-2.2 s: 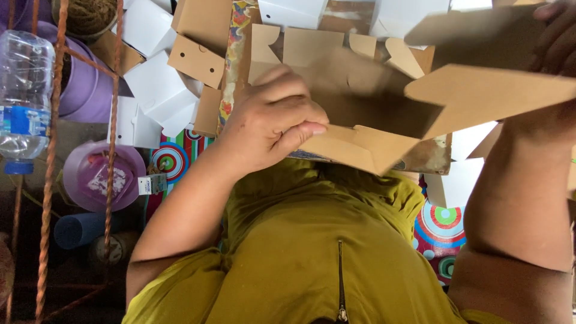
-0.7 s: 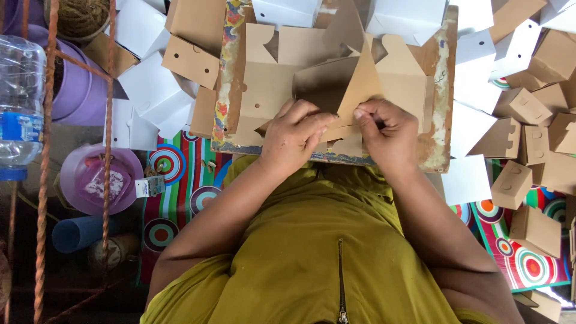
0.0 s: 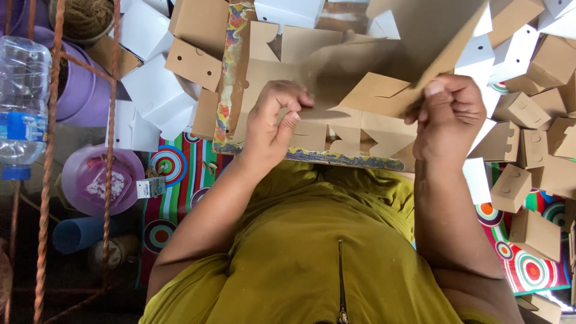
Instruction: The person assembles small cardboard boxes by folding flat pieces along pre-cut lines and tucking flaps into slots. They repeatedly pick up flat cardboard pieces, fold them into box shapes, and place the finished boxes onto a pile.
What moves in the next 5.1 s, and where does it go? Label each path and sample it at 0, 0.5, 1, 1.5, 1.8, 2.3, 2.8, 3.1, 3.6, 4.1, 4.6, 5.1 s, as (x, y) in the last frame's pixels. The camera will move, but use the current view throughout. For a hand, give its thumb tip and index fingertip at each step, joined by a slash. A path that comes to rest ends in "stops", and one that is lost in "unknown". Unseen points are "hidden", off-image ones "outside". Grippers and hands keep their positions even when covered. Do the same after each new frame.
brown cardboard box: (392, 72) (389, 103) (377, 102) (424, 130) (431, 127) (434, 136) (420, 128) (444, 128) (437, 136) (439, 144) (386, 139) (333, 101)
left hand: (294, 109)/(297, 112) (300, 138)/(303, 134) (317, 87)/(326, 75) (351, 96)/(353, 97) (347, 111)/(361, 106) (351, 117)/(362, 113) (328, 87)/(331, 85) (333, 87)/(329, 93) (331, 97)/(331, 101) (347, 113)/(343, 112) (292, 73)/(298, 76) (244, 84)/(228, 55)
right hand: (432, 84)/(432, 92) (466, 122)/(461, 119) (425, 166)/(420, 159) (406, 141)/(405, 106) (413, 118)/(412, 99) (433, 105)/(429, 107) (489, 98)/(523, 95) (419, 96)/(428, 72) (409, 97)/(404, 104) (383, 112)/(380, 115) (406, 94)/(410, 94) (418, 110)/(443, 88)

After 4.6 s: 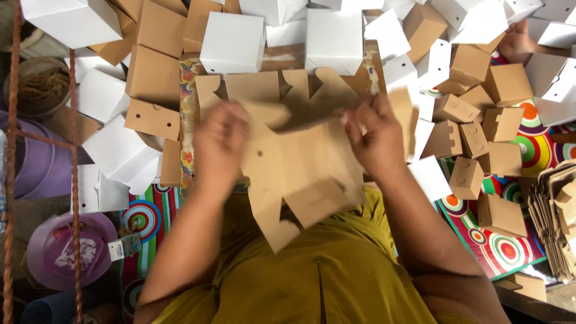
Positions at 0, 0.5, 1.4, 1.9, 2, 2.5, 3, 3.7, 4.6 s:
brown cardboard box: (315, 162) (278, 133) (261, 128) (259, 115) stops
brown cardboard box with holes: (153, 119) (153, 119) (153, 119) (164, 119) (159, 106) (140, 113) (278, 147) (304, 150) (313, 169)
left hand: (239, 116)/(244, 118) (203, 130)/(184, 106) (213, 127)/(192, 103) (164, 105)/(149, 96) (174, 106)/(164, 98) (157, 132)/(109, 106) (294, 187)/(270, 139) (232, 153)/(231, 149) (277, 170)/(276, 159)
right hand: (343, 116)/(346, 116) (362, 127)/(379, 104) (330, 137)/(338, 108) (310, 155)/(310, 119) (310, 155)/(311, 120) (303, 148)/(307, 108) (285, 178)/(297, 108) (366, 127)/(369, 128) (318, 147)/(311, 142)

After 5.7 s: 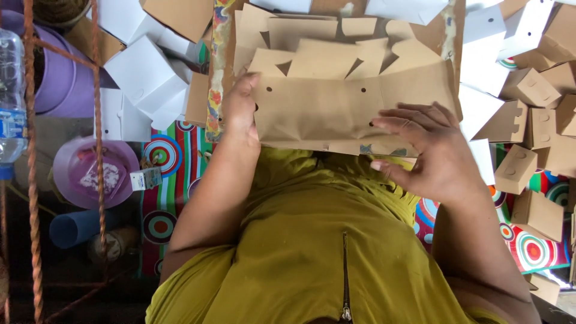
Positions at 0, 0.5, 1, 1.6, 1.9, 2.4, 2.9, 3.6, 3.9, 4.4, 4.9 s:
brown cardboard box with holes: (347, 103) (350, 83) (343, 91) (323, 82) stops
brown cardboard box: (198, 99) (198, 99) (198, 99) (198, 99) (198, 99) (205, 94) (194, 87) (325, 122) (355, 127) (339, 104) (347, 107)
left hand: (260, 76)/(261, 65) (253, 66)/(251, 47) (234, 57)/(230, 33) (288, 125)/(290, 83) (185, 113)/(178, 106) (222, 129)/(205, 93) (197, 98)/(176, 83) (285, 149)/(260, 99) (315, 167)/(292, 88) (302, 135)/(290, 79) (337, 164)/(332, 117)
right hand: (374, 162)/(374, 126) (384, 130)/(380, 126) (360, 156)/(356, 131) (348, 147)/(355, 82) (348, 146)/(355, 82) (348, 145)/(355, 83) (347, 146)/(355, 85) (355, 155)/(383, 66) (358, 158)/(390, 108) (375, 167)/(364, 115) (349, 142)/(400, 61)

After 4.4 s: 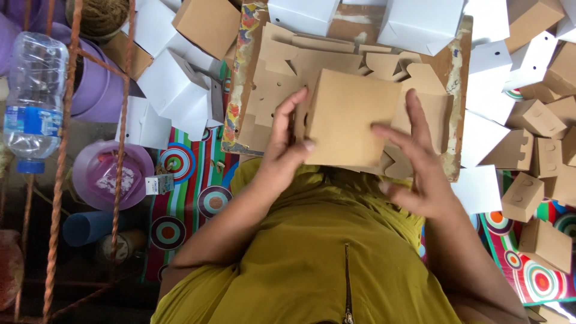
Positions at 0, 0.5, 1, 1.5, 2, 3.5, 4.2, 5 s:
brown cardboard box: (351, 119) (358, 122) (368, 132) (377, 137) (386, 128) (378, 123) (397, 97) (410, 98)
left hand: (315, 146)/(306, 95) (346, 176)/(344, 131) (281, 140)/(281, 72) (298, 97)/(302, 88) (342, 96)/(330, 78) (314, 73)/(315, 72) (346, 127)/(340, 129) (378, 85)/(354, 75)
right hand: (383, 181)/(374, 131) (358, 156)/(409, 84) (448, 143)/(445, 125) (446, 139)/(450, 121) (435, 169)/(439, 161) (392, 96)/(387, 104) (413, 87)/(404, 62) (431, 107)/(433, 100)

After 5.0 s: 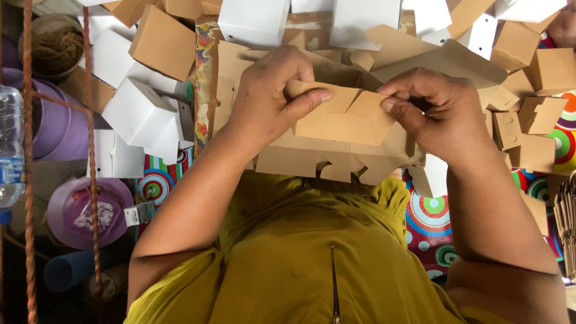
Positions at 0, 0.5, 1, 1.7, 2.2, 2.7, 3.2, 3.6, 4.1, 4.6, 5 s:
brown cardboard box: (360, 99) (350, 81) (355, 76) (397, 62) (327, 115) (314, 115) (307, 102) stops
left hand: (326, 91)/(301, 86) (299, 77)/(286, 73) (307, 96)/(301, 98) (299, 75)/(286, 78) (235, 143)/(246, 148) (267, 187)/(284, 146) (297, 165)/(305, 140) (296, 165)/(304, 140) (306, 129)/(304, 101) (290, 120)/(279, 84) (251, 105)/(244, 79)
right hand: (382, 104)/(382, 98) (434, 87)/(441, 86) (420, 102)/(432, 71) (456, 88)/(461, 91) (328, 174)/(330, 141) (328, 203)/(328, 149) (338, 173)/(341, 134) (336, 177)/(347, 131) (321, 117)/(327, 85) (343, 109)/(358, 72) (349, 108)/(362, 71)

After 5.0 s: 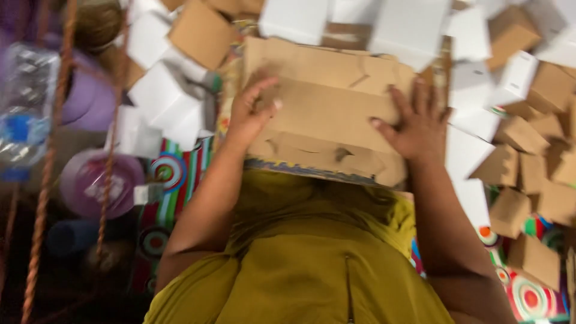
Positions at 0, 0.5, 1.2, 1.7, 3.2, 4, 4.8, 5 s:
white cardboard box: (164, 97) (162, 93) (156, 75) (178, 78) (161, 91) stops
brown cardboard box: (202, 34) (202, 34) (202, 34) (202, 34) (344, 111) (350, 90) (373, 105) (383, 102)
left hand: (276, 101)/(273, 75) (159, 94)/(138, 90) (143, 85)/(134, 78) (181, 102)/(165, 81) (322, 141)/(311, 84) (326, 152)/(333, 115) (299, 150)/(311, 118) (314, 171)/(308, 137)
right hand: (373, 120)/(392, 86) (368, 119)/(391, 85) (368, 118)/(390, 84) (368, 119)/(391, 87) (388, 105)/(373, 85) (391, 143)/(391, 123) (450, 105)/(444, 95) (452, 107)/(447, 100)

